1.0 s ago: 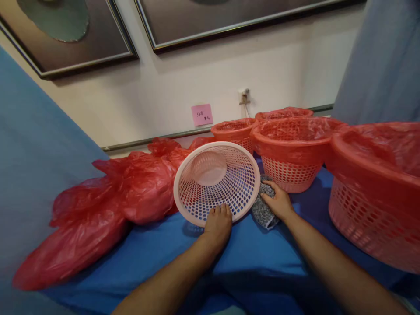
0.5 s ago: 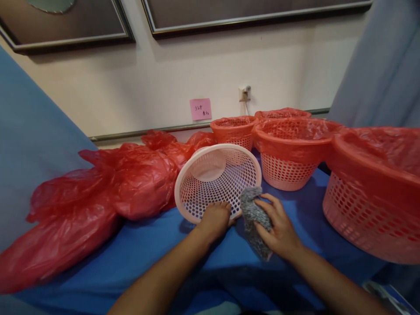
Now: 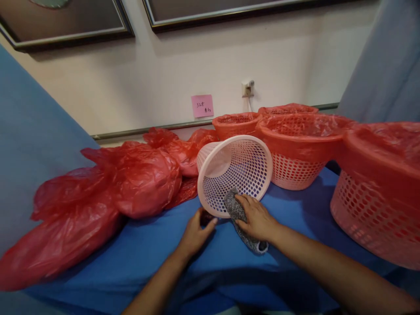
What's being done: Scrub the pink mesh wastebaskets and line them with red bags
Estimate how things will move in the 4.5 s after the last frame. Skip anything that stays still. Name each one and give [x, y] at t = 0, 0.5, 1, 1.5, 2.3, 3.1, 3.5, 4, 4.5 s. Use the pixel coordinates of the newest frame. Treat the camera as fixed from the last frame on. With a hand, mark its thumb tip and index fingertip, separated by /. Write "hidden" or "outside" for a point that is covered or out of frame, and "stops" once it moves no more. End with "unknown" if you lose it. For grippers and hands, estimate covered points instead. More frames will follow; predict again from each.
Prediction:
pale pink mesh wastebasket: [232, 173] [223, 174] [224, 172] [226, 170] [223, 174] [226, 171] stops
gray scrubbing cloth: [243, 220] [243, 210] [228, 218] [235, 213] [251, 195] [243, 196] [237, 210] [231, 206] [235, 202]
left hand: [215, 216]/[214, 210] [202, 207]/[202, 209] [215, 211]/[219, 216] [220, 213]/[223, 212] [205, 208]/[207, 215] [209, 209]/[211, 212] [214, 212]/[217, 213] [221, 213]/[223, 215] [219, 213]/[221, 211]
right hand: [238, 221]/[234, 197] [244, 205]/[235, 199] [228, 217]/[216, 206] [232, 216]/[221, 204] [255, 192]/[246, 186] [248, 198]/[240, 191] [240, 211]/[229, 201] [237, 216]/[226, 205] [241, 211]/[231, 202]

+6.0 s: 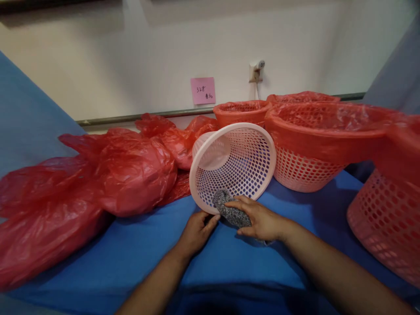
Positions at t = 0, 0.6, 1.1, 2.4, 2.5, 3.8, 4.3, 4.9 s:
gray scrubbing cloth: [232, 212] [230, 210] [251, 190] [252, 188] [240, 199] [250, 189] [231, 208] [232, 208]
left hand: [220, 216]/[223, 216] [208, 214]/[210, 215] [203, 214]/[203, 221] [198, 210]/[200, 215] [213, 216]/[213, 219] [204, 213]/[205, 216] [210, 215]/[211, 219] [220, 220]/[221, 222]
right hand: [239, 235]/[224, 206] [238, 224]/[222, 205] [258, 199]/[246, 189] [258, 197]/[247, 186] [246, 210]/[234, 198] [259, 195]/[247, 185] [245, 224]/[225, 203] [243, 222]/[224, 202]

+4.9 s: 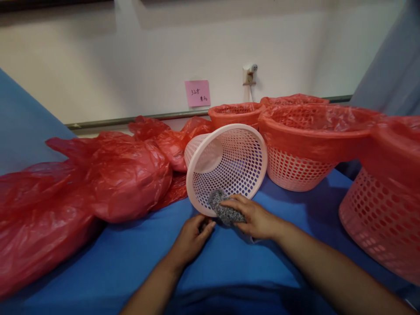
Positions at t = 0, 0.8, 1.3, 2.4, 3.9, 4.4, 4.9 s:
pale pink mesh wastebasket: [224, 167] [225, 166] [224, 168] [217, 174] [219, 172] [227, 168] [213, 173]
gray scrubbing cloth: [227, 210] [227, 212] [229, 216] [243, 200] [247, 192] [233, 217] [247, 185]
left hand: [216, 224]/[217, 225] [217, 225]/[219, 221] [210, 216]/[211, 216] [192, 218]/[192, 222] [189, 215]/[190, 221] [215, 222]/[217, 220] [182, 212]/[182, 221]
right hand: [239, 224]/[220, 205] [237, 225]/[219, 207] [233, 224]/[220, 202] [253, 209]/[240, 194] [258, 200]/[243, 188] [238, 223]/[220, 206] [259, 195]/[241, 183]

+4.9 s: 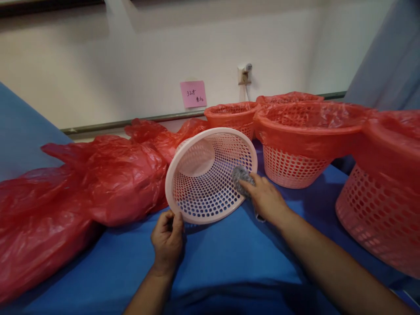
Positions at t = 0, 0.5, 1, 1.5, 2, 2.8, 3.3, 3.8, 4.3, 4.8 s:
pale pink mesh wastebasket: [210, 173] [216, 172] [211, 175] [211, 176] [217, 172] [220, 168] [219, 170] [217, 170] [217, 173] [217, 173]
gray scrubbing cloth: [244, 185] [224, 218] [235, 199] [239, 194] [249, 181] [235, 196] [257, 179] [232, 213] [229, 211] [238, 197]
left hand: [180, 213]/[181, 223] [201, 218]/[202, 227] [185, 216]/[188, 227] [183, 215]/[183, 227] [195, 217]/[196, 222] [200, 215]/[199, 217] [199, 216]/[200, 224] [210, 220]/[210, 228] [190, 215]/[190, 224] [190, 213]/[190, 219]
right hand: [256, 193]/[238, 183] [237, 226]/[217, 211] [248, 210]/[231, 200] [253, 202]/[237, 192] [257, 192]/[244, 178] [247, 207]/[231, 196] [264, 188]/[256, 174] [239, 215]/[225, 199] [242, 219]/[223, 207] [251, 207]/[236, 195]

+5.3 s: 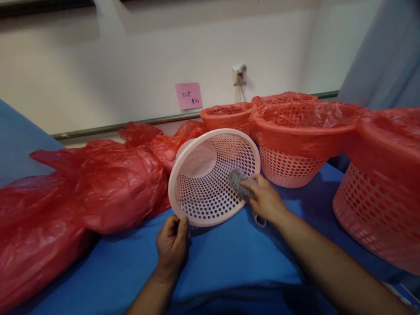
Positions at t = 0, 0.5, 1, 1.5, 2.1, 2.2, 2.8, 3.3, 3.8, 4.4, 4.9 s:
pale pink mesh wastebasket: [213, 175] [215, 175] [212, 178] [210, 180] [217, 174] [215, 176] [212, 174] [207, 177] [206, 180] [207, 177] [203, 178]
gray scrubbing cloth: [242, 187] [228, 208] [240, 194] [246, 184] [232, 205] [236, 194] [167, 191] [237, 208] [215, 137] [232, 231] [215, 152]
left hand: [187, 218]/[187, 228] [202, 221]/[203, 222] [185, 220]/[184, 230] [180, 221]/[181, 235] [198, 222]/[202, 222] [192, 222]/[197, 221] [194, 225]/[199, 224] [198, 231]/[199, 222] [194, 228]/[197, 226] [198, 228]/[204, 225] [194, 227]/[199, 234]
right hand: [253, 197]/[239, 183] [241, 220]/[222, 208] [253, 203]/[238, 190] [258, 194]/[244, 182] [245, 213]/[228, 201] [242, 199]/[233, 183] [187, 207]/[160, 198] [252, 210]/[242, 212] [226, 149]/[213, 127] [232, 230]/[222, 214] [216, 143]/[219, 131]

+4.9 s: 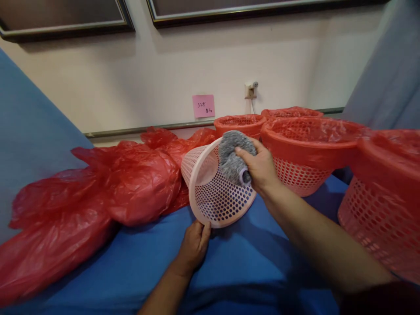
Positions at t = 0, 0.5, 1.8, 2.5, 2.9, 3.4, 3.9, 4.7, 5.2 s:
pale pink mesh wastebasket: [218, 179] [221, 179] [221, 180] [220, 181] [219, 182] [217, 180] [219, 179] [226, 164] [228, 165]
gray scrubbing cloth: [234, 157] [251, 200] [198, 168] [250, 186] [250, 151] [248, 214] [248, 215] [256, 232] [264, 228]
left hand: [210, 222]/[213, 230] [212, 221]/[214, 230] [211, 225]/[213, 227] [211, 226]/[211, 221] [208, 226]/[208, 223] [211, 225]/[212, 220] [208, 223]/[210, 222] [191, 153]/[195, 162] [190, 188]/[191, 191]
right hand: [237, 149]/[238, 139] [254, 204]/[248, 194] [215, 187]/[197, 174] [264, 198]/[249, 190] [252, 152]/[252, 136] [246, 206]/[246, 203] [253, 214]/[249, 198] [255, 224]/[248, 213] [263, 218]/[263, 206]

